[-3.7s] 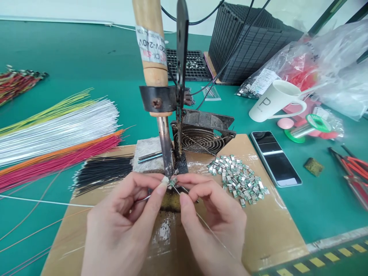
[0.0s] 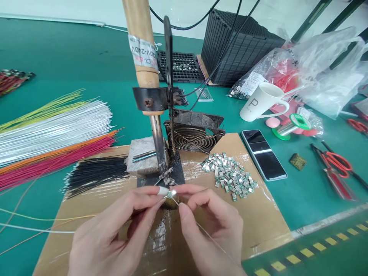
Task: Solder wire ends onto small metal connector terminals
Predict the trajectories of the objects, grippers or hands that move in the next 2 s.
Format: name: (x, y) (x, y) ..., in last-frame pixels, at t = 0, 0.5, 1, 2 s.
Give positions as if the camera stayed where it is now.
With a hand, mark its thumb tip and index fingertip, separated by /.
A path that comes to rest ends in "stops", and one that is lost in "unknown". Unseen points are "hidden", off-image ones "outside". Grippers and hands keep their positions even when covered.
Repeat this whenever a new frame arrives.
thin silver solder wire: (206, 232) (202, 222) (196, 213) (195, 211)
small metal connector terminal: (172, 194) (168, 183) (166, 179) (165, 179)
bunch of white, yellow and orange wires: (66, 225) (72, 221) (74, 216) (71, 215)
left hand: (152, 209)/(154, 208) (152, 202)/(154, 197) (151, 195)/(155, 188) (151, 191)/(153, 186)
right hand: (182, 209)/(184, 220) (181, 202)/(181, 209) (175, 197)/(175, 200) (174, 194)/(172, 198)

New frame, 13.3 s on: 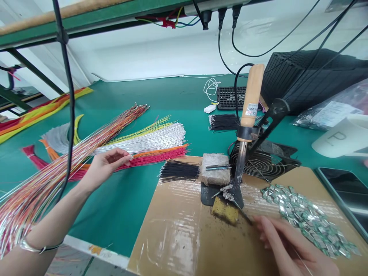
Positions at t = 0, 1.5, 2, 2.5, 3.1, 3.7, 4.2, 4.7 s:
pair of orange and pink wires: (129, 157) (121, 173) (124, 199) (128, 236) (129, 237) (142, 217) (156, 115) (147, 180)
left hand: (132, 157)/(130, 157) (133, 172)/(132, 175) unknown

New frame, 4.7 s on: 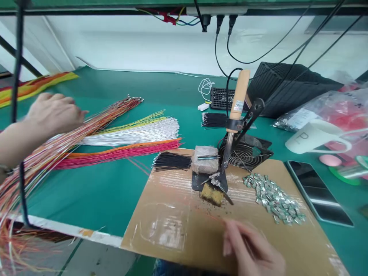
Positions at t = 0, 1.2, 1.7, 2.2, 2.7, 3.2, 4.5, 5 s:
thin silver solder wire: hidden (223, 232) (219, 220) (222, 222) (225, 222) (228, 217) (235, 222) (237, 223)
pair of orange and pink wires: (141, 167) (161, 201) (167, 197) (150, 191) (152, 189) (155, 191) (158, 190) (159, 189)
short black wire: hidden (174, 161) (180, 180) (192, 203) (190, 208) stops
left hand: (97, 115)/(89, 112) (168, 160)/(163, 160) (170, 179)/(166, 179) (181, 205)/(178, 210) (185, 214)/(179, 215) (201, 206)/(195, 210) (205, 205)/(198, 210) (206, 205)/(198, 207)
right hand: (220, 220)/(216, 219) (206, 215)/(199, 219) (199, 203)/(193, 207) (200, 199)/(194, 204) (200, 201)/(197, 210) (202, 203)/(202, 208) (210, 206)/(208, 207) (213, 205)/(209, 208)

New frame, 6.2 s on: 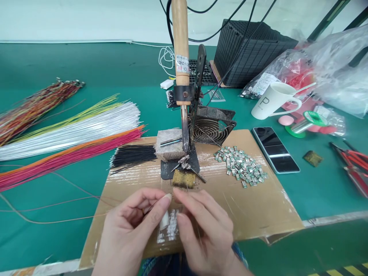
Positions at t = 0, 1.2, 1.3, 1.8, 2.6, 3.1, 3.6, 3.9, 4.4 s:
thin silver solder wire: (198, 226) (246, 193) (247, 194) (225, 198) (217, 195) (221, 196) (211, 186) (212, 182) (213, 179)
small metal connector terminal: hidden hidden hidden (192, 184) (185, 182) (187, 173) (185, 161) (186, 158) (186, 156)
pair of orange and pink wires: (97, 202) (106, 185) (107, 186) (112, 183) (122, 176) (124, 170) (123, 163) (123, 160) (124, 159)
short black wire: (147, 209) hidden hidden (153, 189) (163, 186) (164, 179) (164, 170) (164, 167) (164, 166)
left hand: (169, 201)/(163, 205) (165, 189)/(157, 191) (168, 190)/(159, 193) (176, 184)/(166, 192) (184, 183)/(178, 188) (183, 173)/(178, 176) (181, 163)/(176, 167) (180, 160)/(175, 163) (180, 159)/(174, 162)
right hand: (181, 216)/(175, 191) (231, 172)/(226, 171) (232, 171)/(226, 172) (192, 182)/(189, 183) (189, 179)/(185, 180) (209, 179)/(206, 178) (196, 174)/(197, 178) (197, 170)/(197, 173) (196, 167)/(197, 169)

